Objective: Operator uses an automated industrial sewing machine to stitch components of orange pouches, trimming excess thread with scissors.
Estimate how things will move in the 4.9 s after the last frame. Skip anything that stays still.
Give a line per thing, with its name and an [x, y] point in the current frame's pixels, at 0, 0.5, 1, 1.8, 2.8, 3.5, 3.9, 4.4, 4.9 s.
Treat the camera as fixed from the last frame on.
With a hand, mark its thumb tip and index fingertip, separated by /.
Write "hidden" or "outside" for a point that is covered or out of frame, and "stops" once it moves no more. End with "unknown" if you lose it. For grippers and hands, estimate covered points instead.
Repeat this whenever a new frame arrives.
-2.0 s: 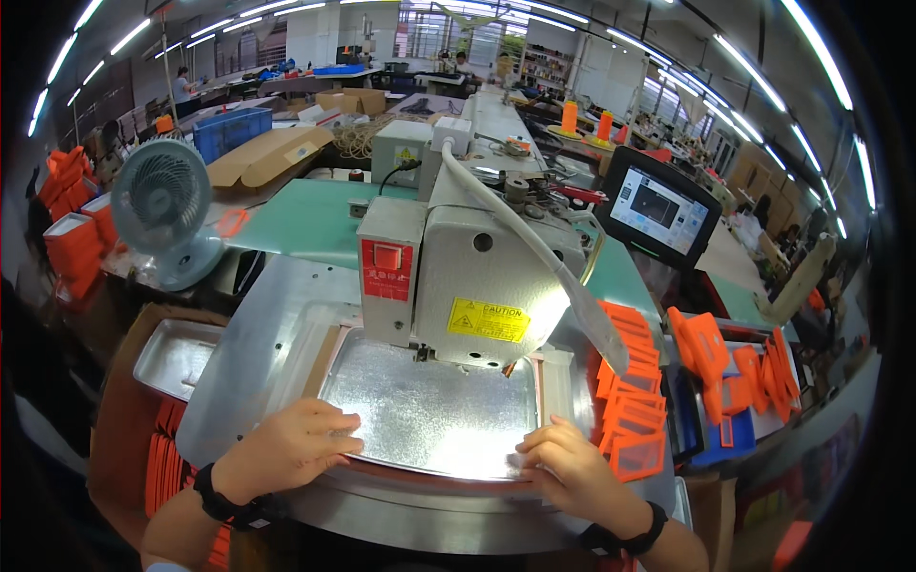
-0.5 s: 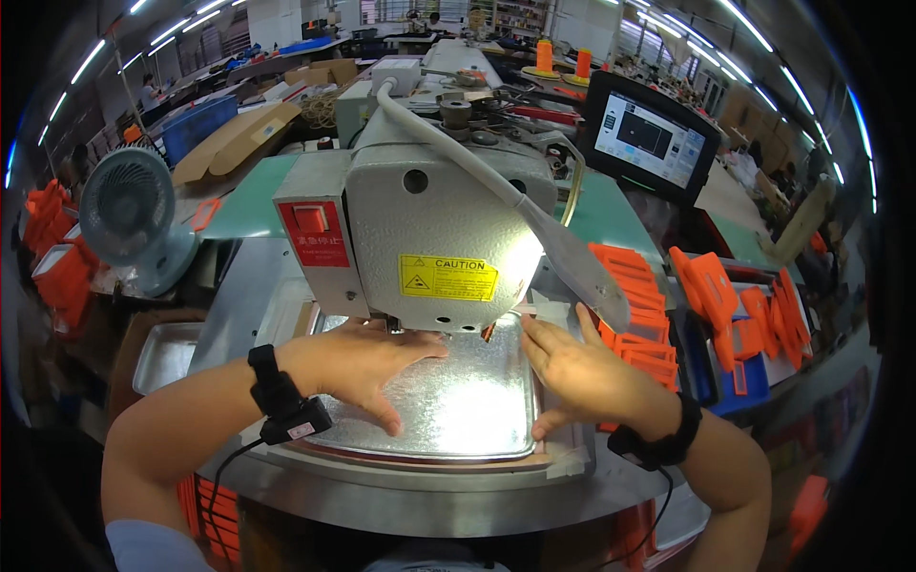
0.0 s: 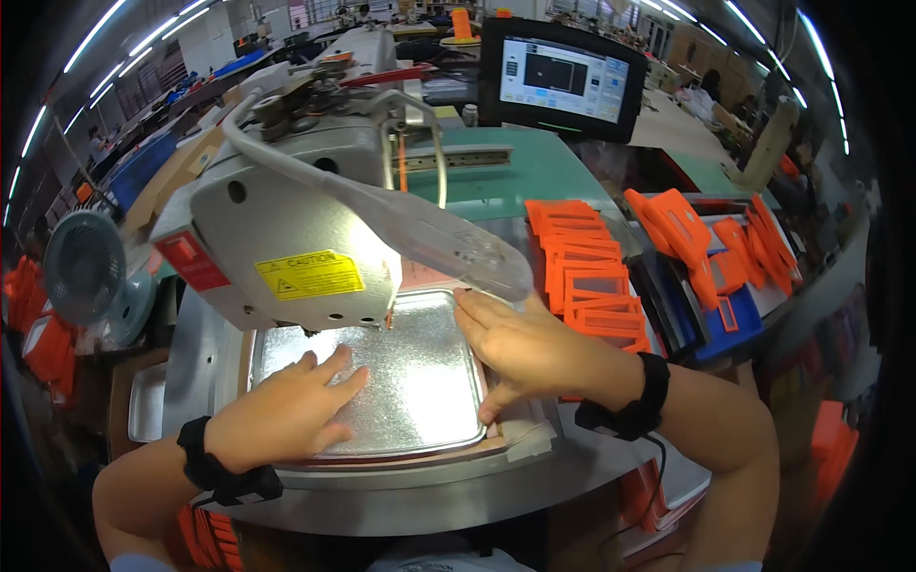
orange pouch shell with silver lining: [372, 383] [376, 377] [370, 383] [369, 395] [368, 395] [360, 393] [364, 394] [329, 392] [319, 378]
left hand: [350, 444]/[362, 376] [356, 464]/[361, 380] [381, 462]/[388, 381] [406, 468]/[412, 397] [404, 465]/[411, 394] [398, 462]/[406, 400] [402, 463]/[410, 401] [365, 466]/[376, 406] [348, 446]/[361, 388]
right hand: [488, 415]/[466, 309] [473, 403]/[472, 343] [502, 432]/[472, 318] [501, 447]/[477, 327] [499, 449]/[477, 323] [493, 445]/[468, 317] [499, 441]/[471, 315] [458, 453]/[441, 335] [440, 434]/[444, 347]

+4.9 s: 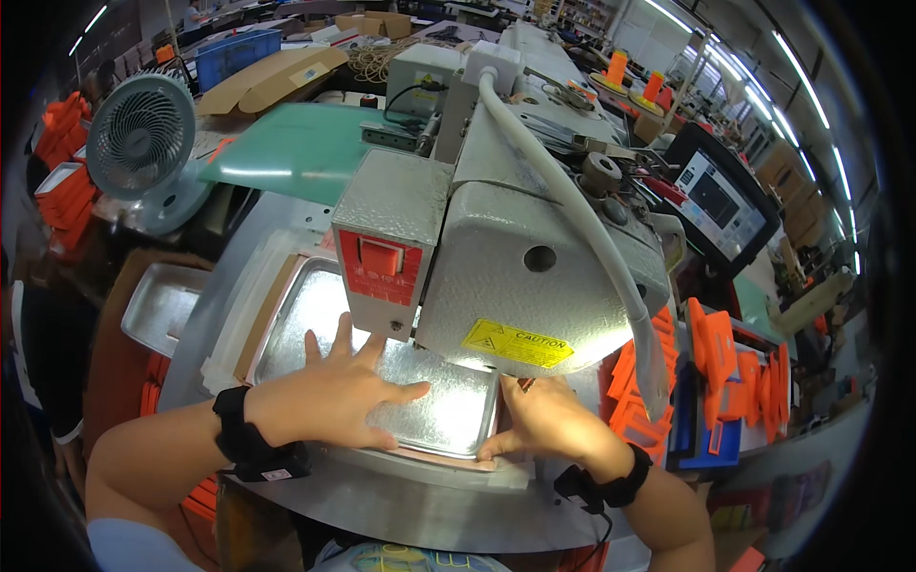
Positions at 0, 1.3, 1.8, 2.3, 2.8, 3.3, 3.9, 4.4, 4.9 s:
orange pouch shell with silver lining: [381, 369] [428, 373] [446, 379] [437, 375] [429, 389] [423, 388] [392, 394] [360, 381] [226, 367]
left hand: [392, 449]/[422, 395] [455, 396]/[446, 369] [453, 396]/[451, 357] [449, 437]/[441, 351] [314, 376]/[311, 341] [310, 374]/[312, 347] [295, 432]/[264, 352] [355, 455]/[332, 403] [211, 433]/[209, 429]
right hand: [478, 463]/[506, 383] [551, 371]/[522, 328] [539, 392]/[532, 353] [526, 438]/[541, 331] [517, 447]/[547, 392] [522, 445]/[546, 397] [504, 430]/[522, 400] [469, 419]/[488, 380] [414, 427]/[424, 385]

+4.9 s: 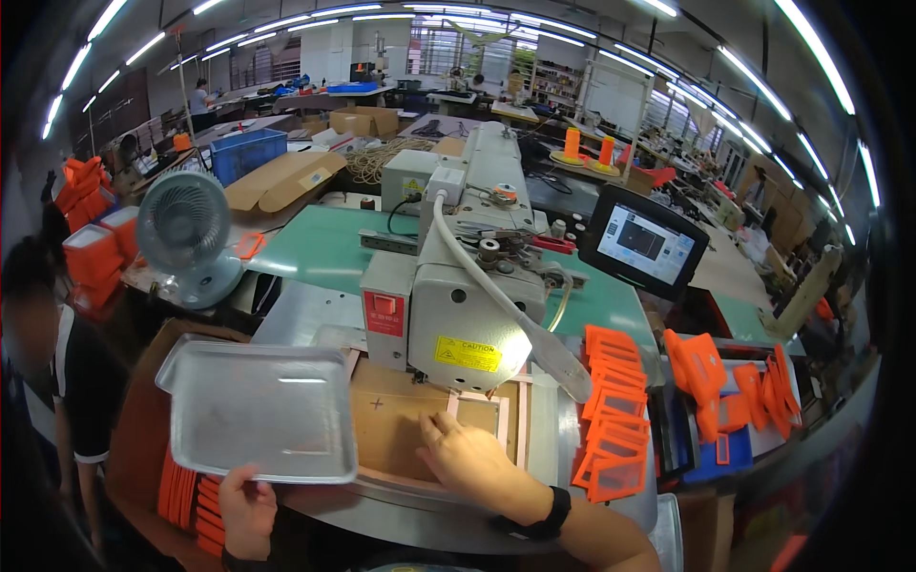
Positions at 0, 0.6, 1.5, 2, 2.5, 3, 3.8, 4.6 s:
orange pouch shell with silver lining: [263, 412] [308, 346] [239, 353] [205, 407] [206, 406] [208, 407] [206, 363] [216, 364]
left hand: [247, 463]/[245, 461] [307, 413]/[307, 409] [247, 414]/[247, 413] [258, 401]/[301, 385] [260, 404]/[304, 387] [248, 411]/[282, 393] [181, 376]/[175, 378] [233, 393]/[222, 395]
right hand: [418, 451]/[424, 418] [506, 398]/[503, 404] [495, 406]/[495, 414] [491, 414]/[496, 407] [484, 414]/[487, 401] [475, 416]/[480, 412] [488, 413]/[499, 406] [492, 428]/[499, 419]

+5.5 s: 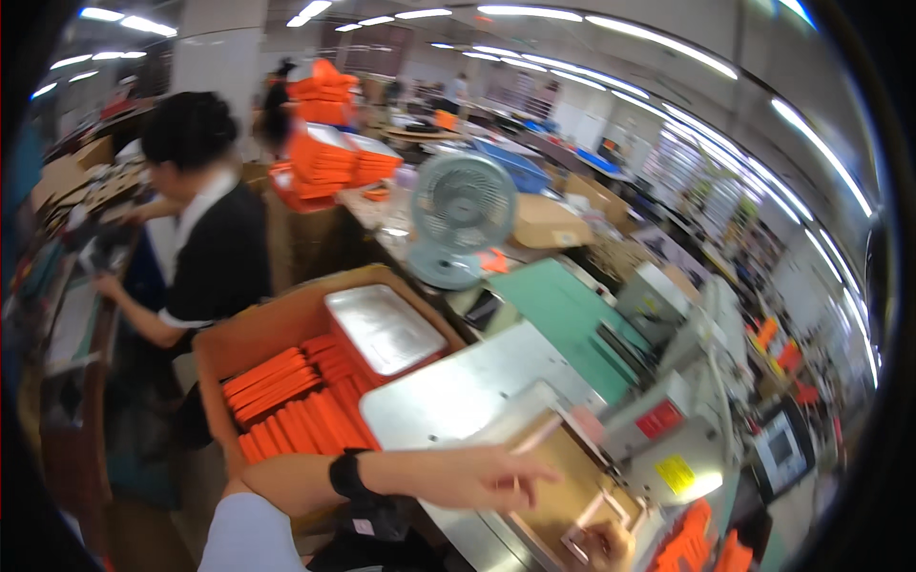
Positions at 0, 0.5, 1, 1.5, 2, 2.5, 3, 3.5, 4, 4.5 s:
orange-framed clear window patch: hidden outside outside outside [604, 524] [607, 521] [611, 520] stops
left hand: [513, 495]/[551, 465] [557, 499]/[549, 508] [554, 436]/[558, 448] [555, 421]/[565, 423] [548, 521]/[576, 512] [553, 525]/[584, 515] [566, 525]/[589, 514] [563, 527]/[588, 514] [544, 539]/[576, 541] [533, 545]/[565, 542]
right hand: [575, 540]/[581, 535] outside/[583, 565] outside outside [613, 521]/[615, 519] [600, 522]/[606, 529] [602, 531]/[612, 528] [608, 536]/[614, 529] [584, 557]/[608, 524] [585, 557]/[611, 523]

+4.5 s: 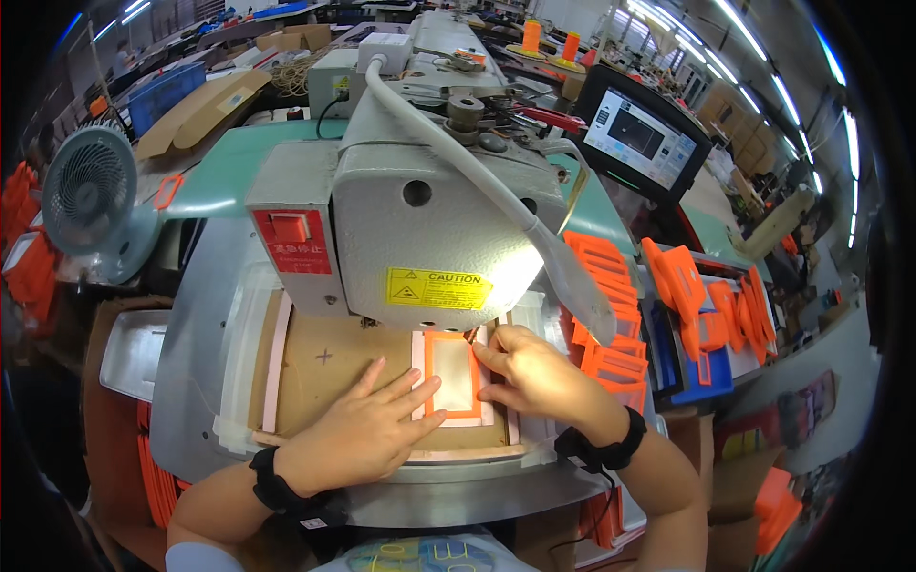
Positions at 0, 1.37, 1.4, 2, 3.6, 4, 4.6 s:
orange pouch shell with silver lining: [682, 474] [682, 474] [675, 475] [680, 476] [625, 509] [540, 478] [403, 430]
orange-framed clear window patch: [452, 375] [512, 397] [524, 401] [533, 410] [539, 395] [539, 395] hidden
left hand: [408, 445]/[438, 416] [382, 417]/[407, 407] [384, 416]/[407, 405] [378, 408]/[409, 396] unknown
right hand: [487, 401]/[479, 345] [674, 501]/[679, 496] [674, 516]/[675, 518] [651, 519]/[658, 515] outside outside/[607, 557] [537, 471]/[540, 458]

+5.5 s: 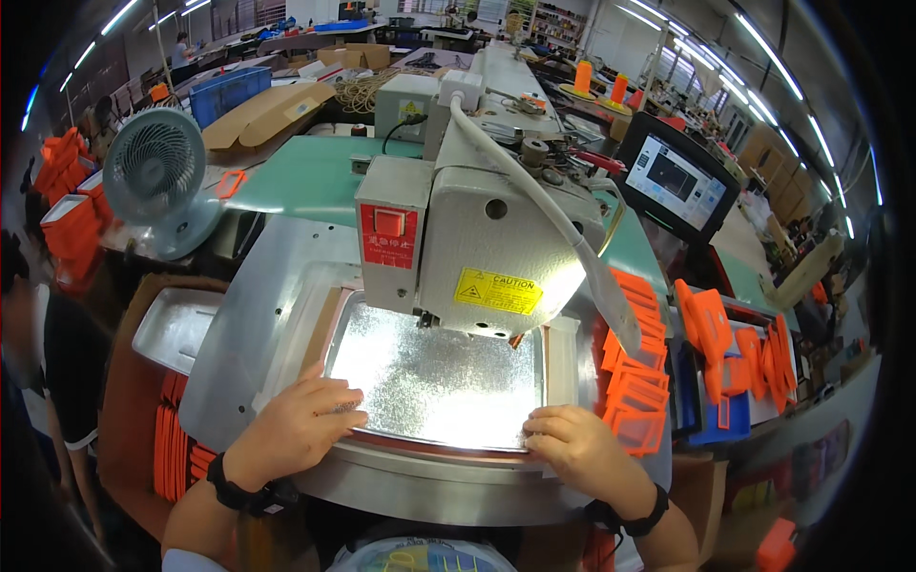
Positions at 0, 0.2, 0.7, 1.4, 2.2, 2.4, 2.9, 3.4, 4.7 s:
orange pouch shell with silver lining: [434, 379] [435, 381] [433, 383] [441, 382] [455, 379] [457, 377] [455, 380] [441, 376] [433, 382]
left hand: [346, 428]/[359, 422] [345, 432]/[361, 423] [346, 438]/[362, 427] [415, 414]/[442, 354] [409, 439]/[446, 378] [410, 445]/[443, 378] [406, 457]/[435, 380] [431, 453]/[449, 379] [446, 456]/[471, 400]
right hand: [536, 455]/[534, 444] [541, 455]/[532, 446] [533, 460]/[526, 447] [531, 458]/[529, 451] [534, 352]/[527, 344] [530, 359]/[524, 348] [512, 404]/[520, 363] [530, 421]/[536, 352] [539, 443]/[543, 346]

